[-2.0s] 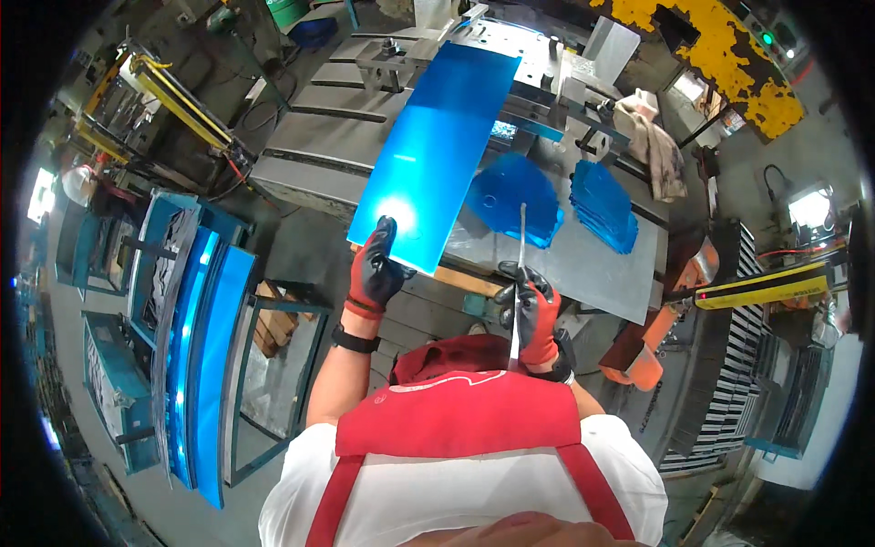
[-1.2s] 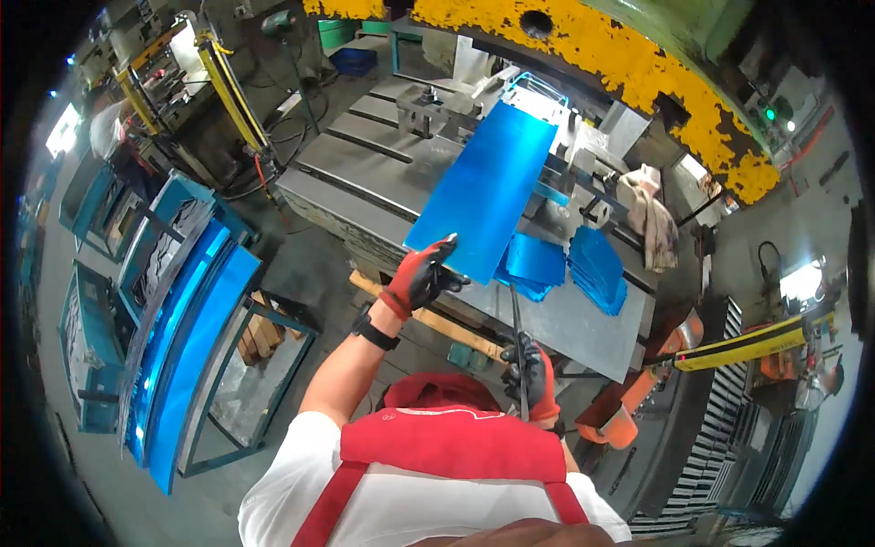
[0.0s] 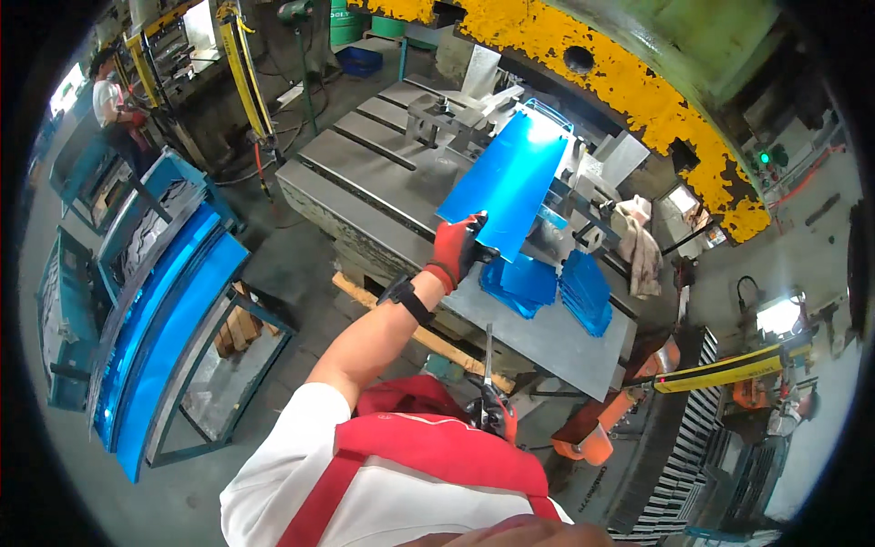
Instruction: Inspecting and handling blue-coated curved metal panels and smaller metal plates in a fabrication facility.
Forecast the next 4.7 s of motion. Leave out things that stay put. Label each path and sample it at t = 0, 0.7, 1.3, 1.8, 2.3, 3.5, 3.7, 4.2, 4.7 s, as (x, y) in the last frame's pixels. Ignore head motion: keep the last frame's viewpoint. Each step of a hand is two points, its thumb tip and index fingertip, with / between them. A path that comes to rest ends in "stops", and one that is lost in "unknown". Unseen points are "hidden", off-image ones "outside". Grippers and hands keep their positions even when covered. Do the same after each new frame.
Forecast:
long blue-coated metal sheet: (507, 181) (492, 205) (503, 183) (486, 218) (482, 220) (474, 223) (476, 222) (476, 223) (489, 190)
long metal tweezers: (488, 372) (489, 370) (552, 305) (559, 272) (532, 226) (528, 229) (529, 230) (531, 231) (535, 263)
left hand: (475, 216)/(484, 213) (478, 215)/(483, 212) (479, 226)/(486, 223) (456, 260)/(461, 257) (456, 261)/(459, 256) (447, 262)/(451, 259) (443, 264)/(451, 258) (439, 266)/(449, 259) (438, 218)/(447, 214)
right hand: (487, 414)/(487, 395) (489, 406)/(490, 391) (557, 320)/(545, 305) (573, 276)/(552, 266) (545, 215)/(521, 212) (546, 223)/(517, 224) (547, 224)/(517, 227) (548, 224)/(519, 227) (556, 242)/(544, 234)

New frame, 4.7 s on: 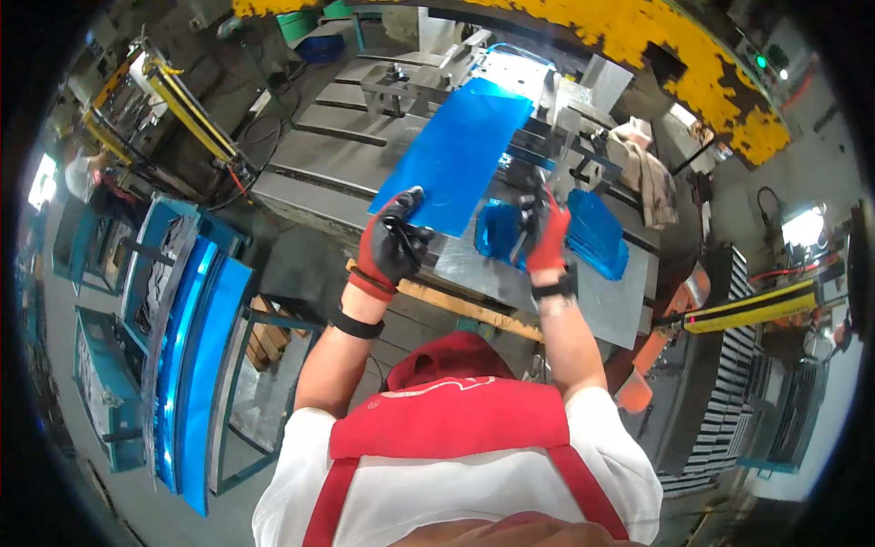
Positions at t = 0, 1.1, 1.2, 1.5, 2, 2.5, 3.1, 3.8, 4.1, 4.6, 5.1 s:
long blue-coated metal sheet: (455, 155) (468, 172) (459, 171) (483, 138) (490, 113) (487, 113) (485, 137) (489, 120) (478, 146) (474, 152) (471, 154)
long metal tweezers: (530, 219) (579, 258) (579, 252) (594, 291) (544, 319) (530, 321) (530, 312) (534, 325) (532, 334) (525, 177) (526, 192)
left hand: (407, 199)/(416, 191) (425, 217)/(435, 212) (427, 217)/(436, 213) (461, 187)/(472, 177) (469, 147)/(478, 147) (476, 139)/(480, 146) (479, 141)/(483, 143) (474, 147)/(488, 142) (464, 169)/(473, 171) (462, 178)/(474, 174) (457, 181)/(464, 178)
right hand: (548, 192)/(533, 185) (566, 262)/(565, 262) (568, 264)/(567, 261) (580, 301)/(580, 292) (539, 329)/(540, 322) (523, 336)/(526, 331) (524, 331)/(519, 327) (531, 335)/(524, 327) (558, 313)/(548, 300) (553, 168)/(519, 171) (548, 183)/(521, 187)

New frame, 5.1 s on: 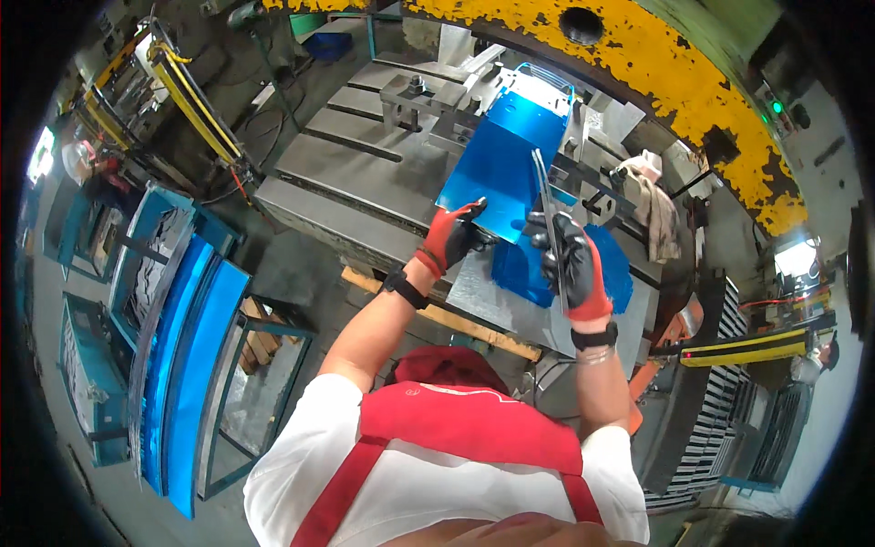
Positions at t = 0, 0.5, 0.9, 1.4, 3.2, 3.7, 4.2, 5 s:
long blue-coated metal sheet: (492, 181) (492, 177) (492, 180) (502, 176) hidden hidden outside (405, 308)
long metal tweezers: (551, 230) (537, 194) (560, 231) (551, 328) (512, 268) (341, 469) (360, 468) (503, 355)
small blue-coated metal plate: (528, 120) (528, 120) (550, 139) (521, 274) stops
right hand: (574, 223)/(545, 223) (547, 180)/(529, 181) (569, 245)/(554, 233) (562, 326)/(545, 325) (508, 291)/(502, 290) (365, 476)/(330, 445) (368, 510)/(337, 484) (477, 361)/(468, 357)

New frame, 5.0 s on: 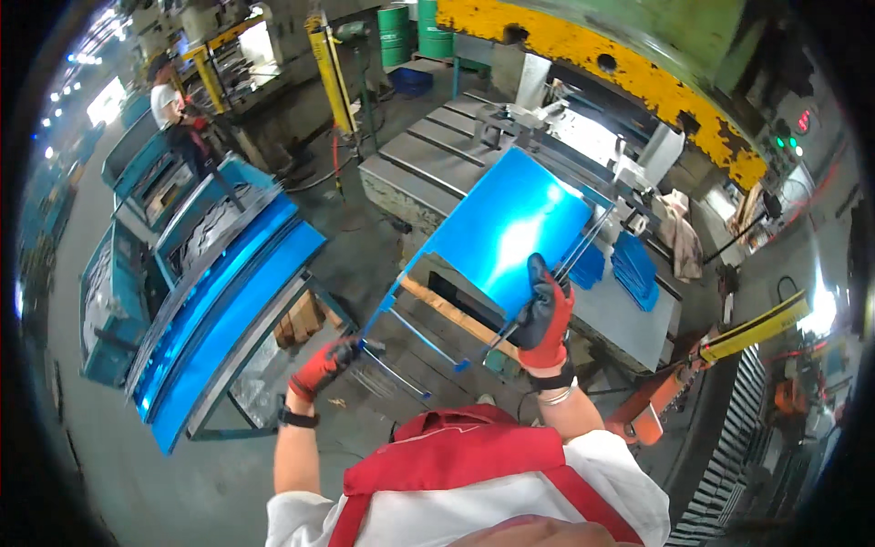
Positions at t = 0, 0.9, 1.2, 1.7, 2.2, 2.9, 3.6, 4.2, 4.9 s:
long blue-coated metal sheet: (495, 232) (565, 164) (568, 167) (569, 165) (567, 163) (534, 205) (575, 158) (568, 166) (570, 177)
long metal tweezers: (563, 273) (591, 217) (590, 221) (594, 224) (593, 226) (586, 241) (594, 218) (580, 214) (596, 218)
left hand: (347, 364)/(356, 341) (421, 289)/(427, 286) (437, 280)/(440, 283) (448, 275)/(451, 276) (449, 275)/(452, 276) (447, 272)/(449, 272) (501, 203)/(503, 206) (527, 169)/(535, 177) (543, 173)/(546, 180)
right hand: (543, 276)/(537, 273) (580, 225)/(576, 224) (577, 232)/(574, 227) (580, 222)/(580, 227) (580, 222)/(581, 226) (584, 230)/(581, 228) (595, 205)/(589, 207) (572, 217)/(571, 217) (595, 212)/(591, 217)

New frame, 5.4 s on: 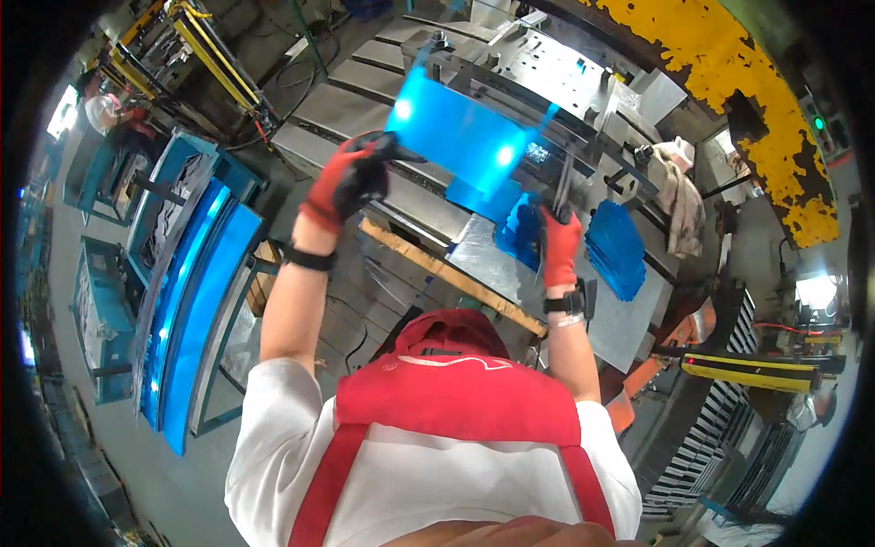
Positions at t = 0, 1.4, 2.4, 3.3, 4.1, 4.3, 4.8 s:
long blue-coated metal sheet: (458, 134) (307, 204) (365, 191) (305, 231) (232, 332) (170, 318) (132, 185)
long metal tweezers: (562, 191) (581, 222) (475, 223) (533, 240) (285, 325) (199, 315) (171, 204)
small blue-coated plate with silver back: (484, 196) (507, 234) (405, 254) (529, 230) (519, 237) stops
left hand: (375, 145)/(392, 142) (269, 261)/(285, 254) (344, 279)/(354, 272) (290, 296)/(309, 279) (238, 382)/(222, 366) (242, 413)/(245, 411) (233, 405)/(222, 384)
right hand: (542, 208)/(548, 199) (564, 233)/(556, 220) (473, 248)/(460, 231) (541, 265)/(544, 240) (271, 318)/(267, 313) (179, 311)/(186, 313) (161, 204)/(153, 178)

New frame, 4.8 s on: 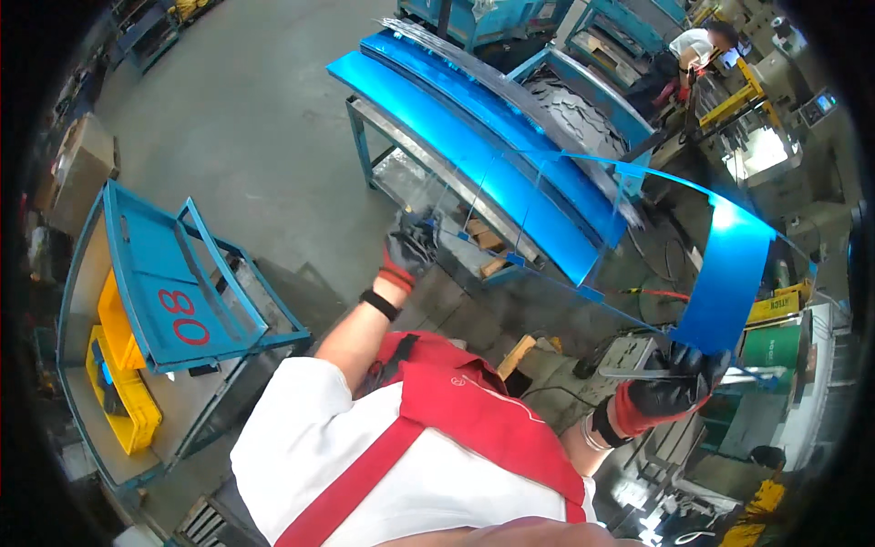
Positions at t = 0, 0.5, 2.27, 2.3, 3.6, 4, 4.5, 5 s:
long blue-coated metal sheet: (718, 276) (680, 248) (558, 135) stops
long metal tweezers: (684, 373) (655, 320) (629, 232) (634, 238) (610, 324) (616, 330) (605, 324) (599, 330)
left hand: (395, 213)/(425, 211) (367, 125)/(371, 117) (546, 173)/(553, 184) (556, 198)/(565, 209) (572, 283)/(564, 300) (565, 282)/(581, 289) (556, 283)/(578, 283) (565, 269)/(560, 287)
right hand: (692, 368)/(715, 354) (671, 315)/(681, 304) (622, 222)/(617, 214) (629, 225)/(623, 217) (634, 330)/(635, 314) (635, 330)/(643, 316) (627, 335)/(634, 322) (619, 336)/(625, 324)

